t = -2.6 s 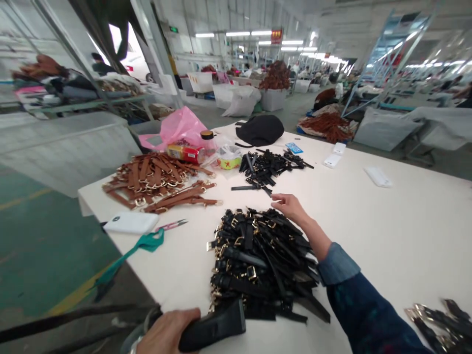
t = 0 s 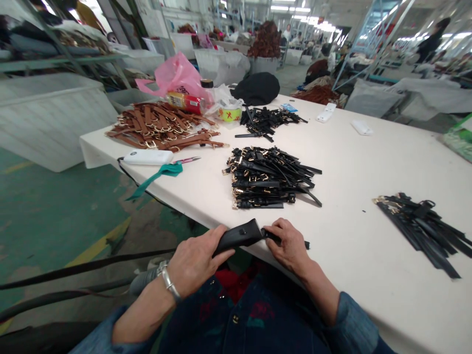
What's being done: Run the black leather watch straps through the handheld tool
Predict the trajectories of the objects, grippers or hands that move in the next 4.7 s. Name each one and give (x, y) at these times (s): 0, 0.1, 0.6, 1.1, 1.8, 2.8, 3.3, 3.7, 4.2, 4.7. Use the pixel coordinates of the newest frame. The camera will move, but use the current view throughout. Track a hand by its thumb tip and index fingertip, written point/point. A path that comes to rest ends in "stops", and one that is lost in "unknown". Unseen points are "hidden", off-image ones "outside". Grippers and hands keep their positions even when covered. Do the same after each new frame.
black handheld electric trimmer: (238, 237) (239, 235) (237, 231) (238, 230) (241, 233) (242, 226) (246, 224) (245, 226) (242, 231) (249, 220)
left hand: (232, 251)/(228, 240) (232, 249)/(228, 239) (232, 245)/(225, 236) (230, 243)/(223, 235) (231, 245)/(227, 235) (232, 239)/(227, 229) (239, 235)/(230, 227) (238, 238)/(231, 229) (234, 243)/(227, 235) (243, 233)/(232, 225)
right hand: (270, 239)/(263, 230) (271, 240)/(264, 230) (269, 238)/(266, 233) (269, 238)/(269, 240) (267, 226)/(268, 230) (265, 236)/(264, 229) (268, 236)/(266, 230) (267, 236)/(266, 231) (266, 236)/(267, 231) (276, 238)/(272, 231)

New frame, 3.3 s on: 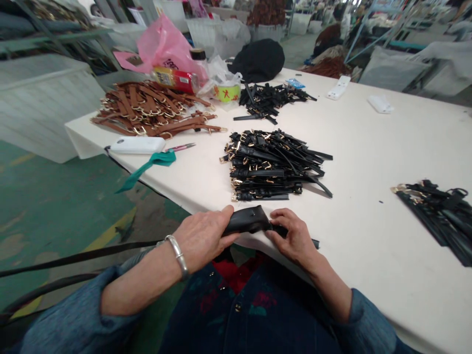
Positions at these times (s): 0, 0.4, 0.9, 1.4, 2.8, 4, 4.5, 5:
black handheld electric trimmer: (246, 220) (244, 223) (241, 228) (249, 216) (263, 233) (251, 226) (245, 212) (245, 220)
left hand: (237, 233)/(228, 224) (236, 237)/(228, 227) (232, 243)/(223, 233) (242, 231)/(230, 221) (252, 249)/(245, 238) (243, 246)/(232, 236) (239, 230)/(225, 220) (241, 235)/(230, 225)
right hand: (270, 232)/(268, 226) (270, 232)/(268, 227) (268, 233)/(269, 227) (280, 234)/(276, 227) (289, 238)/(281, 229) (287, 237)/(282, 230) (286, 238)/(284, 231) (282, 234)/(284, 229)

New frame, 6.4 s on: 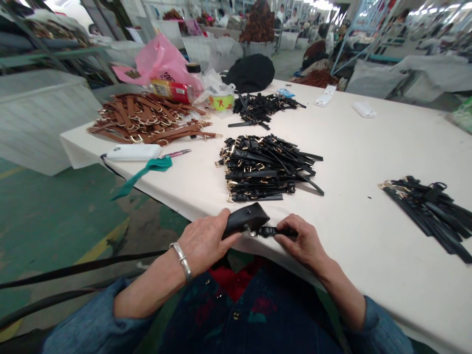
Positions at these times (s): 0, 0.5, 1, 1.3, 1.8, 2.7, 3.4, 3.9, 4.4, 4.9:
black handheld electric trimmer: (245, 219) (248, 222) (244, 231) (245, 217) (235, 224) (242, 222) (242, 216) (252, 209) (244, 221) (245, 223)
black leather strap with gold buckle: (282, 232) (282, 232) (284, 234) (280, 234) (288, 226) stops
left hand: (237, 234)/(226, 227) (242, 234)/(231, 224) (233, 247)/(225, 237) (240, 231)/(228, 223) (228, 242)/(217, 235) (234, 236)/(225, 228) (235, 227)/(226, 221) (246, 223)/(237, 213) (237, 233)/(228, 224) (237, 236)/(229, 228)
right hand: (279, 236)/(279, 231) (279, 235)/(276, 228) (278, 237)/(275, 231) (278, 235)/(273, 231) (285, 223)/(281, 225) (276, 226)/(272, 218) (279, 226)/(272, 218) (284, 228)/(278, 211) (288, 231)/(287, 224) (277, 228)/(276, 222)

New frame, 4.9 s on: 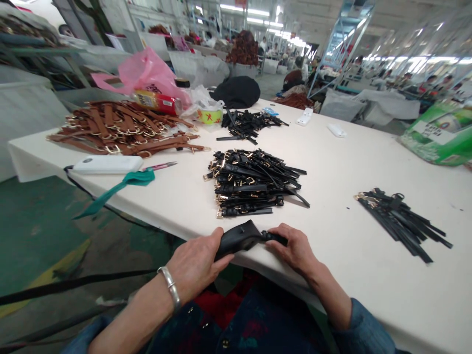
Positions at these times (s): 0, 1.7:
black handheld electric trimmer: (238, 239) (230, 248)
left hand: (230, 254)/(222, 246) (219, 265)/(214, 257)
right hand: (270, 242)/(268, 236) (286, 199)/(279, 192)

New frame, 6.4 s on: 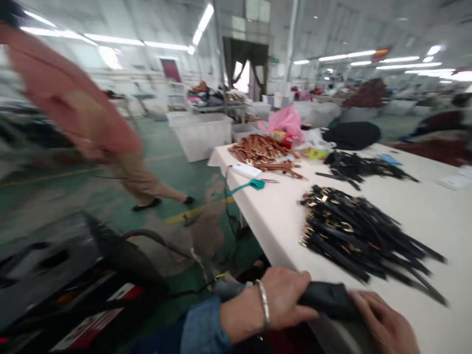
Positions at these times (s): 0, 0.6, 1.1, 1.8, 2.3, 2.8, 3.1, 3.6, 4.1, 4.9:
black handheld electric trimmer: (327, 299) (326, 290) (318, 289) (320, 297) (335, 286) (345, 297) (344, 287) (351, 285) (349, 287) (345, 282)
black leather strap with gold buckle: hidden (376, 313) (375, 308) (394, 346) (407, 350) outside (408, 353) outside outside (405, 352)
left hand: (322, 324)/(306, 295) (315, 301)/(307, 289) (307, 299)/(302, 288) (308, 307)/(301, 297) (326, 290)/(317, 277) (330, 299)/(327, 286) (335, 292)/(327, 277) (339, 291)/(330, 272) (340, 294)/(330, 275) (334, 290)/(323, 272)
right hand: (352, 302)/(347, 302) (362, 282)/(354, 298) (363, 306)/(356, 292) (363, 322)/(352, 299) (372, 328)/(369, 303) (378, 333)/(373, 315) (385, 341)/(374, 315) (386, 343)/(382, 318) (383, 339)/(376, 317) (383, 339)/(375, 318)

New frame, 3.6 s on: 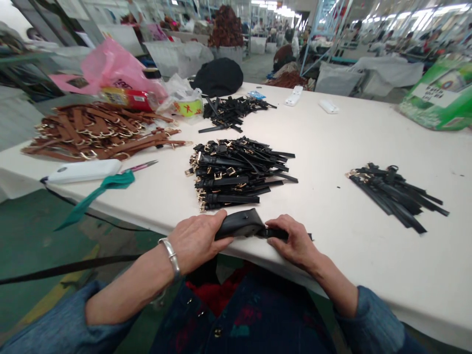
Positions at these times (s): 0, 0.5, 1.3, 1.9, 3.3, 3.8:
black handheld electric trimmer: (240, 224) (239, 227) (235, 226) (244, 224) (228, 231) (231, 229)
left hand: (231, 238)/(223, 227) (232, 240)/(223, 230) (226, 241)/(217, 232) (235, 236)/(230, 223) (220, 245)/(215, 238) (222, 244)/(215, 235)

